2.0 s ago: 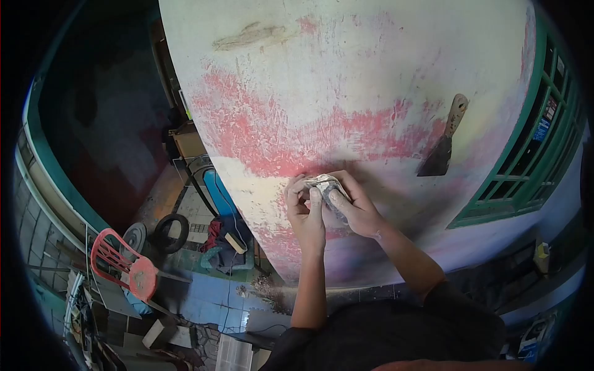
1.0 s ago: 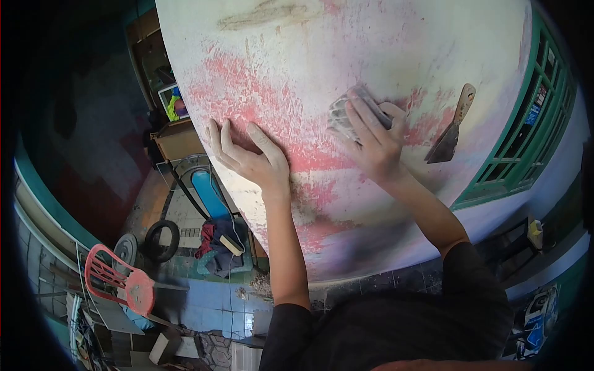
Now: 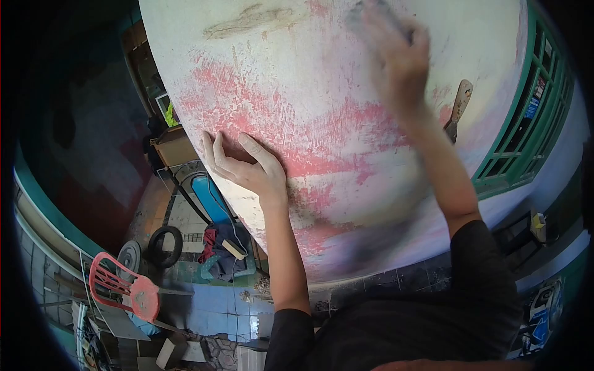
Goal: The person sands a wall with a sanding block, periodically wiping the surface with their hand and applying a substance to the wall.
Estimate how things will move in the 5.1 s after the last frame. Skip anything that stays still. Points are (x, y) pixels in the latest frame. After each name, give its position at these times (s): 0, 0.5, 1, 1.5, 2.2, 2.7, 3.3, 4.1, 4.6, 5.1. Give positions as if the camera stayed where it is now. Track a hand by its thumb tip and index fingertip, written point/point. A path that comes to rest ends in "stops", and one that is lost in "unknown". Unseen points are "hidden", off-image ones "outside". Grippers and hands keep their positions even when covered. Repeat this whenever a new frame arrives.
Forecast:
folded grey sandpaper block: (376, 20) (321, 98) (315, 141) (323, 84) (316, 47) (309, 91) (292, 87) (311, 105) (321, 100) (294, 120)
left hand: (244, 134)/(217, 133) (242, 133)/(202, 143) (252, 131)/(210, 128) (250, 132)/(212, 126) unknown
right hand: (363, 52)/(341, 34) (327, 118)/(307, 104) (329, 140)/(314, 130) (323, 100)/(313, 84) (312, 75)/(304, 55) (311, 108)/(302, 89) (298, 98)/(285, 84) (319, 118)/(307, 104) (319, 109)/(307, 92) (298, 133)/(284, 119)

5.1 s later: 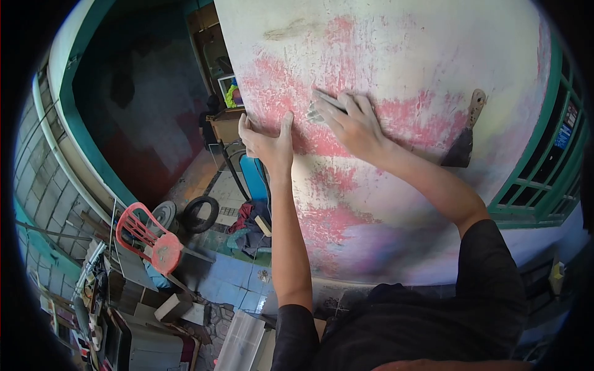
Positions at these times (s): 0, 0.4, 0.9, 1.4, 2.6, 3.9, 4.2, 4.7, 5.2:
folded grey sandpaper block: (326, 106) (325, 82) (300, 75) (315, 118) hidden (420, 91) (418, 85) (412, 96) (426, 91)
left hand: (290, 115)/(241, 118) (291, 119)/(240, 119) (263, 121)/(238, 121) (247, 125)/(242, 123) (270, 118)/(252, 121) (374, 43)/(344, 15) (374, 42)/(342, 14) (371, 40)/(344, 14) (366, 42)/(345, 15)
right hand: (327, 116)/(318, 104) (331, 95)/(321, 84) (311, 88)/(296, 81) (326, 111)/(316, 107) (407, 32)/(399, 14) (416, 101)/(411, 89) (412, 98)/(407, 84) (405, 107)/(403, 93) (424, 100)/(420, 84)

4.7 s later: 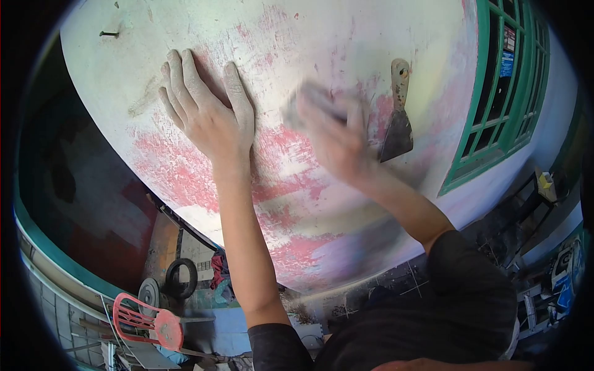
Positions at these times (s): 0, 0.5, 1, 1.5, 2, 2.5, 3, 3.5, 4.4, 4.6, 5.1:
folded grey sandpaper block: (313, 105) (328, 92) (332, 86) (341, 86) (351, 92) (359, 83) (360, 74) (363, 70) (331, 105) (324, 80) (300, 14)
right hand: (310, 121)/(299, 107) (329, 104)/(316, 87) (330, 100)/(317, 86) (341, 97)/(329, 81) (344, 100)/(340, 80) (355, 98)/(347, 79) (354, 92)/(352, 70) (356, 87)/(358, 63) (332, 123)/(320, 104) (327, 14)/outside (306, 38)/(291, 19)

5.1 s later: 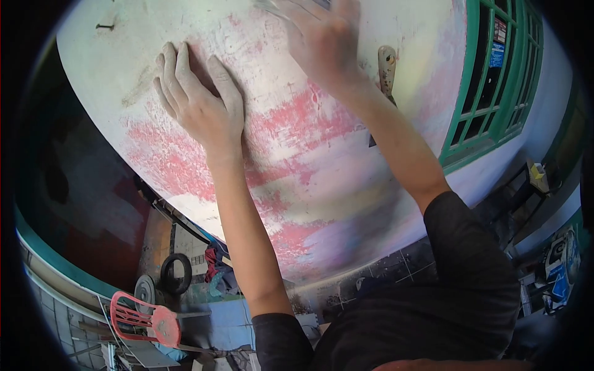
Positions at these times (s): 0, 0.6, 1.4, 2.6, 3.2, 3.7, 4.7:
folded grey sandpaper block: (290, 4) (303, 62) (354, 246) (303, 256) (192, 238) (218, 209) (213, 216)
left hand: (216, 57)/(187, 42) (240, 130)/(208, 129) (347, 240)/(335, 247) (296, 249)/(301, 252) (193, 232)/(178, 229) (222, 202)/(211, 200) (219, 210)/(208, 207)
right hand: (294, 27)/(280, 8) (304, 83)/(293, 69) (356, 244)/(344, 247) (307, 259)/(297, 257) (304, 256)/(298, 260) (309, 246)/(304, 250) (293, 235)/(291, 247)

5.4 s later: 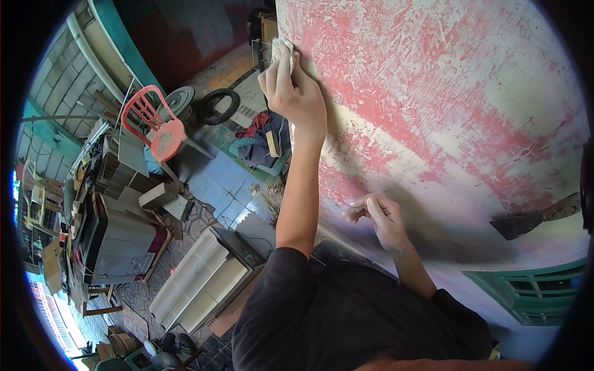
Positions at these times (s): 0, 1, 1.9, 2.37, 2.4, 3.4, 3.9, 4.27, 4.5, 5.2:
folded grey sandpaper block: (284, 58) (288, 60) (294, 73) (296, 68) (287, 56) (282, 65) (276, 53) (306, 84) (305, 77) (303, 93)
left hand: (299, 66)/(289, 48) (300, 67)/(296, 55) (298, 69)/(292, 58) (305, 69)/(303, 61) (294, 58)/(294, 52) (291, 65)/(286, 54) (291, 59)/(284, 46) (313, 84)/(308, 69) (314, 90)/(312, 71) (309, 89)/(306, 82)

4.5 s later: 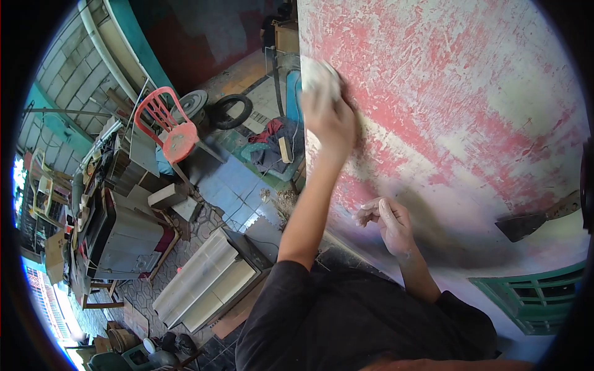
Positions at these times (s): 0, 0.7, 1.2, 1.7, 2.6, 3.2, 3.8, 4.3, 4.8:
folded grey sandpaper block: (323, 83) (321, 98) (318, 92) (314, 86) (313, 86) (300, 51) (327, 185) (353, 219) (344, 243)
left hand: (331, 95)/(330, 77) (327, 95)/(324, 88) (325, 89)/(323, 80) (320, 86)/(318, 80) (319, 81)/(315, 71) (311, 61)/(305, 39) (310, 167)/(323, 164) (351, 209)/(353, 203) (341, 235)/(352, 216)
right hand: (383, 201)/(363, 209) (393, 202)/(375, 209) (389, 202)/(370, 211) (394, 199)/(374, 206) (387, 199)/(367, 208) (385, 192)/(363, 199) (363, 209)/(362, 196) (356, 232)/(358, 214) (340, 251)/(341, 235)

